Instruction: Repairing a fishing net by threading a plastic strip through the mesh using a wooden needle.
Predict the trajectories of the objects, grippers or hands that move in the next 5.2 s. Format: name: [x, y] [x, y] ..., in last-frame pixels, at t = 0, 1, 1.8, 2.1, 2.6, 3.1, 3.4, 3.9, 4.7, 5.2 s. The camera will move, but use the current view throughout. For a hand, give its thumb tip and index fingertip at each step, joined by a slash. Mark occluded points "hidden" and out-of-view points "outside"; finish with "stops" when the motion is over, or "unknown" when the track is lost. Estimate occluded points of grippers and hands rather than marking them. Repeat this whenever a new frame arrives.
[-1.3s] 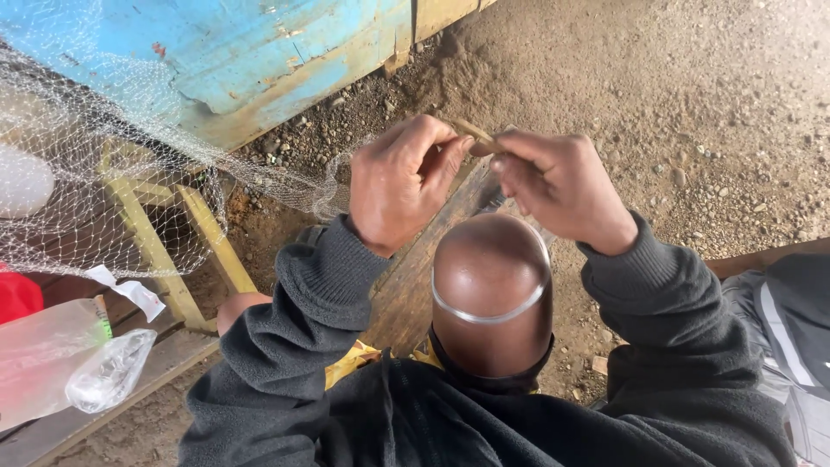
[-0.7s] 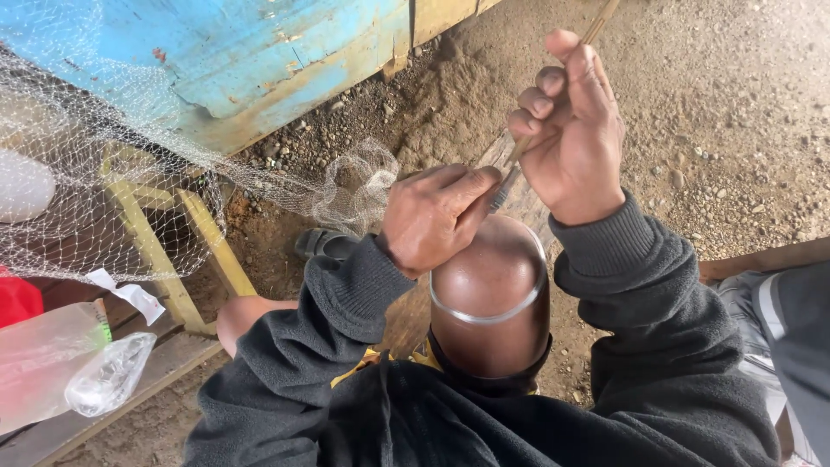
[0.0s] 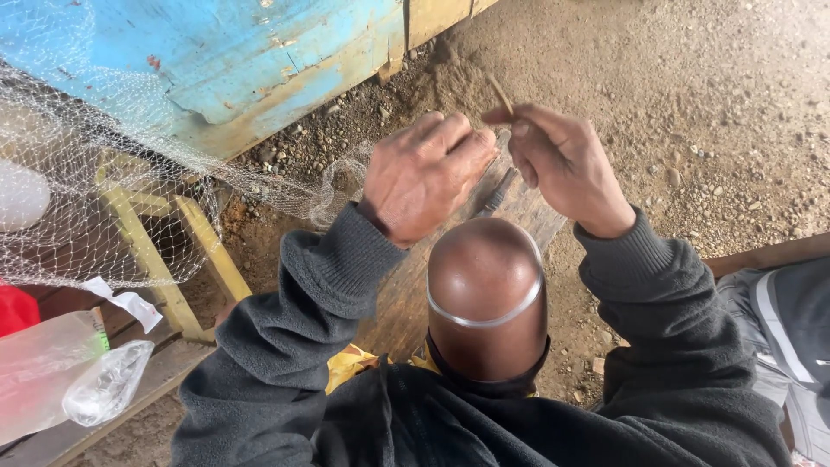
wooden netting needle: [511, 112] [554, 98] [516, 114] [498, 144] [507, 175] [569, 93] [594, 69] [584, 76] [524, 122] [502, 140]
left hand: [472, 157]/[478, 144] [490, 187]/[494, 182] [476, 163]/[470, 155] [484, 154]/[478, 148] [474, 164]/[464, 173] [495, 195]/[504, 186] [502, 192]/[509, 187] [513, 192]/[506, 205] [484, 151]/[492, 161] [480, 150]/[476, 147]
right hand: [523, 124]/[489, 122] [571, 69]/[552, 67] [524, 132]/[492, 117] [517, 164]/[489, 162] [508, 182]/[497, 176] [578, 76]/[560, 84] [599, 69]/[576, 66] [579, 91]/[534, 76] [532, 144]/[513, 113] [530, 161]/[500, 137]

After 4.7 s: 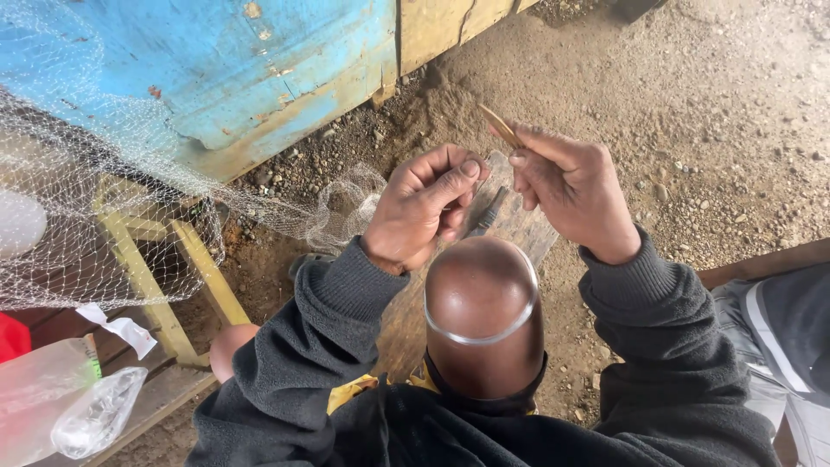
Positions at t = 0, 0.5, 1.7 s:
wooden netting needle: [511, 137] [491, 155] [557, 105]
left hand: [474, 165]/[482, 175] [471, 164]/[467, 162] [482, 202]/[490, 199]
right hand: [520, 158]/[500, 130] [519, 174]/[490, 152] [570, 85]/[553, 70]

